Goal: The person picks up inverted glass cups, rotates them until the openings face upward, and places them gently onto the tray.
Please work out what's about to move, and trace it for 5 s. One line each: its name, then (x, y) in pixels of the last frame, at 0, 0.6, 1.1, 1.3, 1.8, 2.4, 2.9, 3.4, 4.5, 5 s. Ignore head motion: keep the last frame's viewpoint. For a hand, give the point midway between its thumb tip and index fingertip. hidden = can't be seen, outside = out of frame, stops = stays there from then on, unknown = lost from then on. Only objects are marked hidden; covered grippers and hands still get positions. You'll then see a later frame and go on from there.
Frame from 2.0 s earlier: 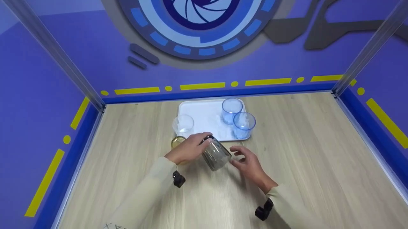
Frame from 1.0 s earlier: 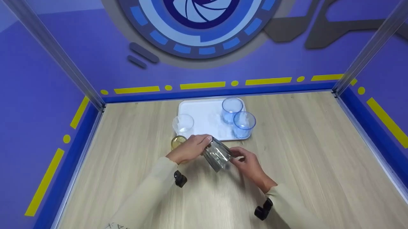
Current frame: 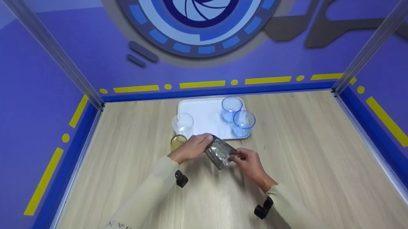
left hand: (216, 141) (215, 136) (217, 137) (218, 138) (220, 146) (224, 151) (226, 152) (227, 153) (228, 151) (228, 149)

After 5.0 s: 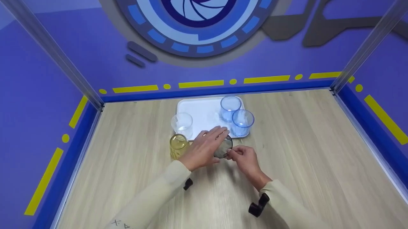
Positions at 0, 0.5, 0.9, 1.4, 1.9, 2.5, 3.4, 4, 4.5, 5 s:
smoky gray glass cup: (222, 146) (220, 145) (217, 141) (214, 136) (214, 127) (212, 118) (207, 114) (205, 113) stops
left hand: (227, 148) (225, 146) (222, 143) (220, 138) (219, 128) (217, 119) (212, 115) (211, 114) (208, 112) (208, 112)

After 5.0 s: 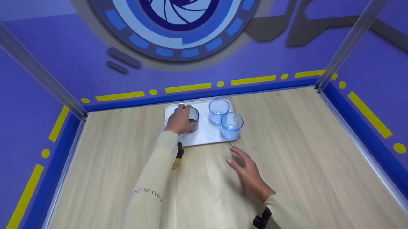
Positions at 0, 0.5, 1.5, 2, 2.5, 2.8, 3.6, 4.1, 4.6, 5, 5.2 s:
yellow glass cup: (177, 163) (177, 163) (177, 163) (177, 163) (177, 163) (177, 163) (177, 163) (177, 163) (177, 163) (165, 170) (165, 169)
left hand: (196, 117) (195, 115) (192, 114) (190, 116) (188, 121) (186, 123) (182, 134) (178, 139) (176, 145) (177, 148) (177, 149)
right hand: (231, 156) (232, 156) (234, 159) (231, 157) (227, 157) (226, 157) (223, 157) (222, 156) stops

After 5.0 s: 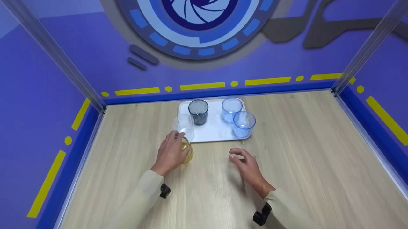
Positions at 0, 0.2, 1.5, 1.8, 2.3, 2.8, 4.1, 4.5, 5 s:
yellow glass cup: (185, 151) (185, 151) (189, 152) (192, 153) (199, 156) (205, 157) (215, 160) stops
left hand: (189, 143) (189, 143) (192, 145) (194, 145) (200, 146) (205, 147) (213, 149) (213, 149) (217, 150)
right hand: (232, 156) (232, 156) (231, 157) (231, 157) (231, 158) (231, 159) (226, 161) (227, 162) (230, 159)

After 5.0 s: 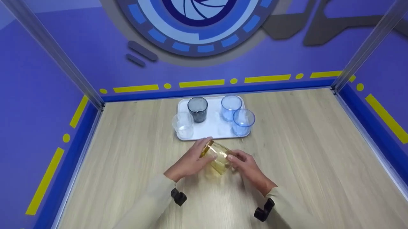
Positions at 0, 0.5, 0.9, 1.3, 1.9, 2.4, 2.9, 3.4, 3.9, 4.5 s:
yellow glass cup: (217, 157) (220, 156) (221, 156) (219, 153) (218, 153) (221, 155) (219, 149) (216, 135) (218, 127) (218, 123)
left hand: (216, 148) (225, 159) (229, 164) (231, 165) (229, 161) (226, 160) (223, 150) (220, 137) (220, 128) (221, 124)

